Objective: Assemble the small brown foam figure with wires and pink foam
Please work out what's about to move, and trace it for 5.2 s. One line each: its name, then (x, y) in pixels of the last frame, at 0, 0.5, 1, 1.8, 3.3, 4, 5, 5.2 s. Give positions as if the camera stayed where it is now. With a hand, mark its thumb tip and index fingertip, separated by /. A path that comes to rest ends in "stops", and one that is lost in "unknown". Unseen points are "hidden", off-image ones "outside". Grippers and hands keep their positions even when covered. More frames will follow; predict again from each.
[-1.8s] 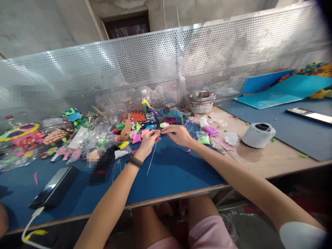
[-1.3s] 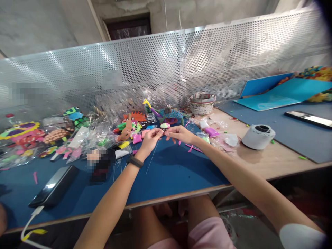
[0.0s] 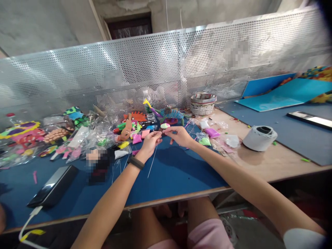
right hand: (165, 133)/(164, 134) (167, 129)/(166, 129) (165, 135)/(170, 138) (165, 131)/(164, 138) (167, 130)/(162, 131) (164, 133)/(164, 137) (165, 130)/(166, 137) (165, 133)/(166, 138)

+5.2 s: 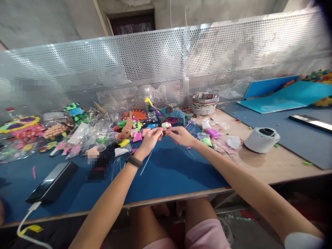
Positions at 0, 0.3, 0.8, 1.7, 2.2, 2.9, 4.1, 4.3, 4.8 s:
right hand: (166, 132)/(167, 138) (165, 132)/(167, 139) (166, 135)/(165, 137) (166, 133)/(167, 135) (167, 135)/(168, 135) (168, 133)/(170, 134) (168, 127)/(167, 130) stops

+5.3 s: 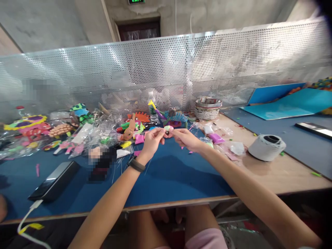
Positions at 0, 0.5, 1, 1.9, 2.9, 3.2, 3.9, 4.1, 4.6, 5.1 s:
right hand: (170, 128)/(170, 137) (170, 134)/(171, 139) (169, 132)/(170, 140) (170, 132)/(167, 134) (170, 137)/(173, 140) (169, 136)/(173, 140) (168, 133)/(167, 138) (168, 133)/(166, 138) (172, 135)/(167, 134) (171, 130)/(168, 137)

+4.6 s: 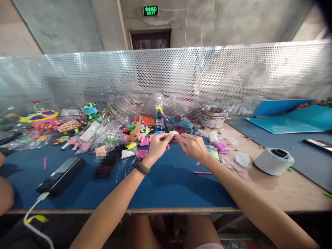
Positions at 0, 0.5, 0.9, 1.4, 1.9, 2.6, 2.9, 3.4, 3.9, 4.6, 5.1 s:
right hand: (178, 140)/(173, 138) (178, 135)/(174, 141) (177, 135)/(179, 142) (178, 136)/(179, 145) (178, 141)/(180, 145) (177, 140)/(175, 141) (178, 142)/(177, 145) (178, 140)/(181, 143) (180, 136)/(176, 133) (178, 137)/(174, 137) (179, 137)/(176, 136)

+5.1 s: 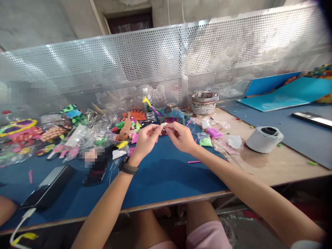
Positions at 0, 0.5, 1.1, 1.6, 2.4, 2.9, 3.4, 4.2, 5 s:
left hand: (163, 127)/(163, 132) (161, 126)/(161, 134) (164, 134)/(165, 134) (168, 140)/(168, 140) (166, 132)/(164, 142) (166, 136)/(171, 131) (165, 135)/(166, 131) (168, 138)/(169, 141) (163, 139)/(165, 141)
right hand: (167, 130)/(164, 128) (168, 132)/(161, 129) (171, 123)/(167, 124) (166, 131)/(169, 136) (166, 133)/(167, 139) (170, 126)/(174, 135) (168, 125)/(167, 128) (167, 129)/(169, 131) (163, 131)/(167, 142)

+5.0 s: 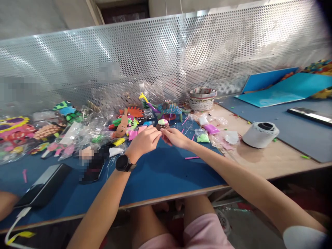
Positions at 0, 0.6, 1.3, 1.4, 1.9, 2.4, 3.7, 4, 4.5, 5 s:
small brown foam figure on a thin wire: (161, 131) (164, 128) (162, 129) (161, 130) (166, 127) (165, 127) (165, 131) (164, 129) stops
left hand: (161, 136)/(162, 137) (163, 139)/(166, 134) (163, 129)/(159, 140) (163, 130)/(159, 140) (163, 132)/(167, 128) (164, 133)/(168, 129) (166, 135)/(164, 137) (164, 130)/(161, 140) (165, 133)/(169, 128) (165, 133)/(168, 132)
right hand: (161, 128)/(164, 139) (165, 124)/(164, 133) (163, 131)/(165, 136) (163, 132)/(164, 138) (168, 122)/(170, 131) (166, 124)/(169, 132) (166, 127)/(166, 134) (164, 130)/(165, 136) (169, 122)/(169, 130) (167, 125)/(169, 132)

